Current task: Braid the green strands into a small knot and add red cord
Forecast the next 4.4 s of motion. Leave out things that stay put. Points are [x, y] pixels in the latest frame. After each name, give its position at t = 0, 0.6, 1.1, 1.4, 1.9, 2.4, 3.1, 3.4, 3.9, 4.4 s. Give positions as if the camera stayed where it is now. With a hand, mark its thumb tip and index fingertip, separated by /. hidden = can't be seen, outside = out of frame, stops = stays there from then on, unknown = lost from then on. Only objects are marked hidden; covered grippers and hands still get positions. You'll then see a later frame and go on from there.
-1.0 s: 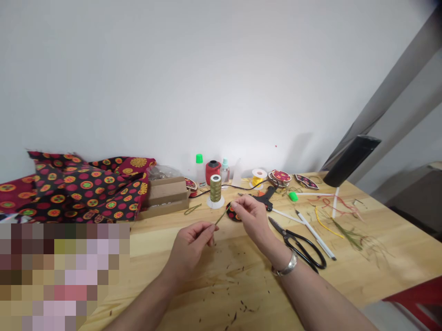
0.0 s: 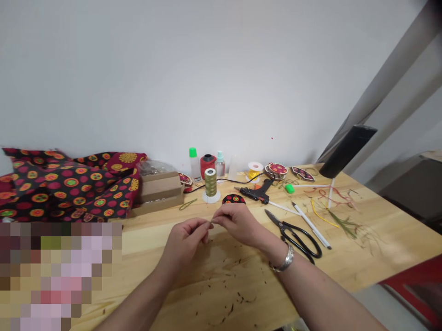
bunch of olive green strands: [211, 223] [214, 224] [209, 216] [208, 215] [209, 214] [209, 220] [210, 223] [211, 224] [213, 229] [215, 225]
left hand: [211, 224]/[210, 236] [216, 228]/[217, 236] [209, 222]/[211, 227] [206, 219]/[208, 222] [205, 219]/[210, 221] [208, 222]/[212, 221] [210, 224]/[213, 225] [212, 224]/[215, 224] [215, 228]/[218, 228] [215, 229]/[217, 230]
right hand: [215, 219]/[213, 225] [218, 210]/[222, 220] [220, 205]/[221, 224] [225, 227]/[220, 226] [215, 225]/[219, 231] [208, 234]/[214, 242] [208, 241]/[212, 246] [217, 220]/[215, 220] [217, 222]/[219, 226] [219, 215]/[222, 221]

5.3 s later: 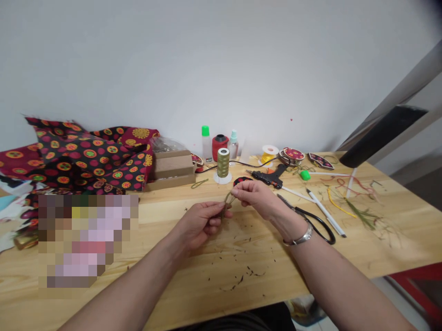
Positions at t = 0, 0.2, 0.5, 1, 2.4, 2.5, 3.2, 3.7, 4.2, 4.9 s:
bunch of olive green strands: [227, 200] [228, 200] [229, 199] [225, 196] [229, 206] [232, 211] [231, 242] [226, 214] [228, 210] [226, 239]
left hand: [227, 206]/[230, 208] [229, 207]/[232, 208] [231, 209]/[232, 213] [227, 205]/[227, 213] [181, 177]/[180, 162] [174, 177]/[177, 160] [217, 243]/[232, 240] [220, 216]/[224, 218] [221, 214]/[226, 220] [231, 231]/[241, 230]
right hand: [233, 191]/[233, 197] [234, 190]/[235, 197] [234, 190]/[235, 197] [237, 178]/[231, 194] [233, 203]/[233, 211] [235, 208]/[235, 217] [235, 241]/[234, 243] [244, 222]/[245, 221] [236, 221]/[237, 223] [250, 219]/[253, 227]

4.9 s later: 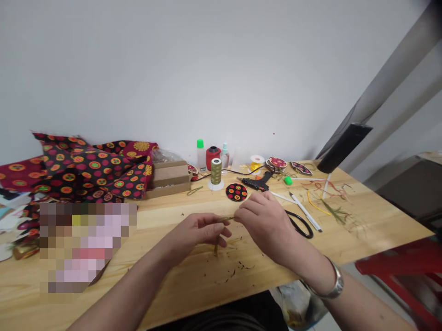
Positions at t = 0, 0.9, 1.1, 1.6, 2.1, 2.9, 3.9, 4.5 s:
bunch of olive green strands: [220, 234] [213, 231] [205, 230] stops
black scissors: [296, 222] [296, 222] [296, 222] [286, 219] [259, 225] hidden [238, 222] [238, 223]
left hand: [224, 225]/[232, 226] [225, 214]/[226, 219] [218, 206]/[218, 212] [213, 206]/[213, 210] [212, 208]/[214, 211] [215, 209]/[217, 214] stops
right hand: [240, 216]/[242, 223] [241, 206]/[238, 211] [256, 197]/[254, 198] [294, 227]/[288, 219] [254, 231]/[255, 228] unknown

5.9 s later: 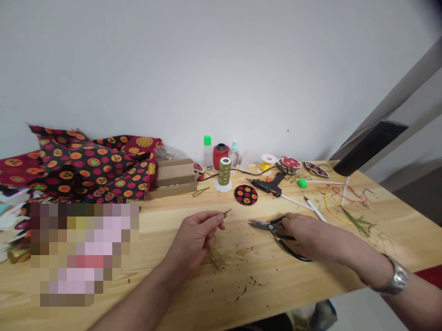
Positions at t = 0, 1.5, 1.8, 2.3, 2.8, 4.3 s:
bunch of olive green strands: [211, 243] [214, 240] [212, 239] [214, 240] [214, 241] [216, 233]
black scissors: [282, 234] [286, 224] stops
right hand: [286, 235]/[286, 239] [227, 210]/[222, 211] [233, 202]/[227, 205] [233, 201]/[234, 210] [234, 199]/[237, 209] [232, 203]/[234, 208]

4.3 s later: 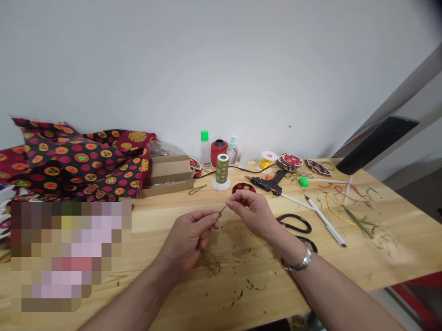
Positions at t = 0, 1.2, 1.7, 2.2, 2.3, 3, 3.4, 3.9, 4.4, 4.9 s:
right hand: [228, 202]/[230, 208] [255, 181]/[255, 195] [223, 211]/[222, 213] [222, 214]/[225, 215] [222, 214]/[223, 213] [225, 212]/[225, 213] [229, 207]/[227, 204] [226, 216]/[225, 219] [224, 215]/[221, 216] [222, 215]/[221, 215]

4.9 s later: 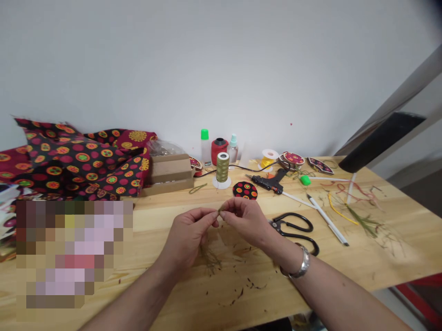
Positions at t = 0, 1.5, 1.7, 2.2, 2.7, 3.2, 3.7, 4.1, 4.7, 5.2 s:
bunch of olive green strands: [207, 240] [207, 241] [207, 241] [208, 242] [208, 243] [211, 239] [217, 223] [222, 212] stops
right hand: [222, 214]/[221, 214] [222, 212]/[225, 215] [235, 195]/[234, 202] [218, 225]/[213, 208] [225, 209]/[225, 214] [227, 203]/[228, 209] [229, 199]/[231, 205] [232, 196]/[234, 202] stops

